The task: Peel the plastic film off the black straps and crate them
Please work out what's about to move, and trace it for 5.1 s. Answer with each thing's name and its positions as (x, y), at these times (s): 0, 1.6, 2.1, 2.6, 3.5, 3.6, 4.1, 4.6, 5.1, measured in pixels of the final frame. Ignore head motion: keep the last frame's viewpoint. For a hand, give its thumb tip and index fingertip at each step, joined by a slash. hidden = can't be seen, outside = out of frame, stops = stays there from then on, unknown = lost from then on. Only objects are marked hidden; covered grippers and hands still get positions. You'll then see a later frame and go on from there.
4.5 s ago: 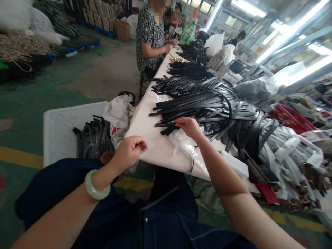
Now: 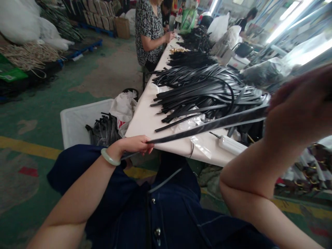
black strap: (207, 127) (96, 95) (90, 135) hidden hidden hidden hidden hidden hidden
clear plastic sleeve: (202, 129) (96, 95) (90, 135) hidden hidden hidden hidden hidden hidden
clear plastic sleeve: hidden hidden hidden hidden hidden hidden (115, 176) (122, 167) (114, 171)
left hand: (156, 148)/(149, 156) (63, 124)/(68, 130) unknown
right hand: (317, 55)/(237, 83) (123, 82)/(121, 87) (89, 111)/(90, 118) (177, 130)/(176, 122) (179, 128)/(173, 119) (179, 129)/(173, 119) (176, 133)/(175, 116) (158, 129)/(159, 128) (156, 132)/(157, 133)

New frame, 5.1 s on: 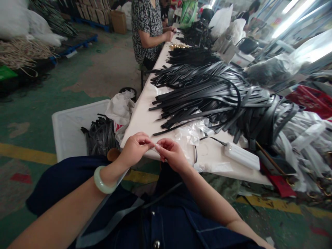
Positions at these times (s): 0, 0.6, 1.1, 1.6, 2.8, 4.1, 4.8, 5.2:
black strap: (181, 125) (181, 125) (184, 122) (172, 137) (168, 140) (177, 133) (161, 134) (168, 132)
clear plastic sleeve: (104, 204) (103, 201) (98, 207) (103, 202) (101, 200) (99, 218) (110, 219) (114, 213)
crumpled clear plastic strip: (213, 167) (213, 167) (195, 166) (192, 166) (192, 167) (190, 168) (189, 174) (195, 176)
left hand: (155, 144)/(153, 148) (153, 147)/(151, 149) (148, 146)/(145, 148) (148, 143)/(146, 147) (146, 145)/(145, 150) (148, 143)/(150, 146) (132, 140)/(130, 144) (135, 140)/(132, 145)
right hand: (156, 148)/(157, 147) (154, 150)/(158, 150) (163, 130)/(162, 130) (161, 138)/(163, 141) (163, 142)/(165, 146) (159, 144)/(164, 144) (195, 119)/(175, 126) (210, 132)/(190, 126)

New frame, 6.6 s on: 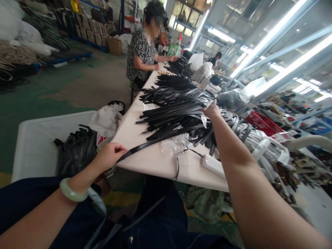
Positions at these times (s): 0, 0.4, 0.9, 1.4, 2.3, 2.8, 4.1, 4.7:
black strap: (156, 140) (140, 155) (130, 160) (161, 130) (144, 146) (148, 139) (142, 141) (153, 143)
clear plastic sleeve: (100, 207) (91, 232) (78, 224) (102, 175) (141, 146) (144, 138) (142, 141) (153, 143)
crumpled clear plastic strip: (206, 114) (212, 123) stops
left hand: (129, 151)/(126, 155) (132, 156)/(127, 161) (119, 163)/(119, 169) (154, 134)/(153, 136) (136, 145)/(133, 145) (134, 140)/(131, 140) (117, 142)/(117, 145) (131, 149)/(129, 146)
right hand: (204, 99)/(204, 96) (140, 157)/(143, 159) (138, 156)/(144, 156) (163, 129)/(170, 131) (148, 149)/(153, 149) (155, 144)/(159, 145) unknown

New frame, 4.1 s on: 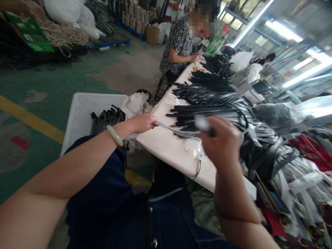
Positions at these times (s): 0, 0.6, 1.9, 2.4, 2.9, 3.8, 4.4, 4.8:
black strap: (176, 131) (189, 136) (110, 114) hidden hidden hidden hidden hidden
clear plastic sleeve: (176, 131) (189, 136) (110, 114) hidden hidden hidden hidden hidden
clear plastic sleeve: hidden hidden hidden hidden hidden (199, 139) (160, 150) (133, 157)
left hand: (155, 126)/(152, 129) (165, 136)/(163, 132) unknown

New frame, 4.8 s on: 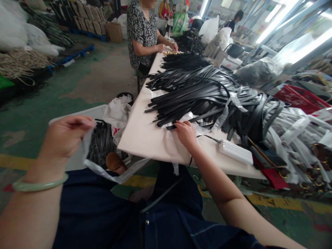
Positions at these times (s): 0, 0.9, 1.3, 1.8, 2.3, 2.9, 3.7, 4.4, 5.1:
black strap: (189, 122) (176, 135) (177, 136) (176, 137) (173, 137) (166, 139) (160, 141) (163, 136) (170, 138)
clear plastic sleeve: (106, 174) (141, 152) (144, 150) (143, 152) (133, 157) (127, 160) (121, 160) (125, 160) (134, 167)
left hand: (96, 120)/(90, 124) (155, 141)/(154, 133) (156, 136)/(156, 133) (156, 138)/(154, 139) (153, 141)/(143, 141) (152, 143)/(149, 143) (148, 142)/(148, 143) (149, 144)/(149, 144) (160, 142)/(161, 141)
right hand: (177, 129)/(173, 125) (158, 138)/(161, 142) (160, 138)/(162, 142) (159, 141)/(161, 141) (167, 136)/(172, 139) (162, 140)/(169, 140) (159, 145)/(162, 142) (162, 134)/(166, 134) (163, 139)/(171, 136)

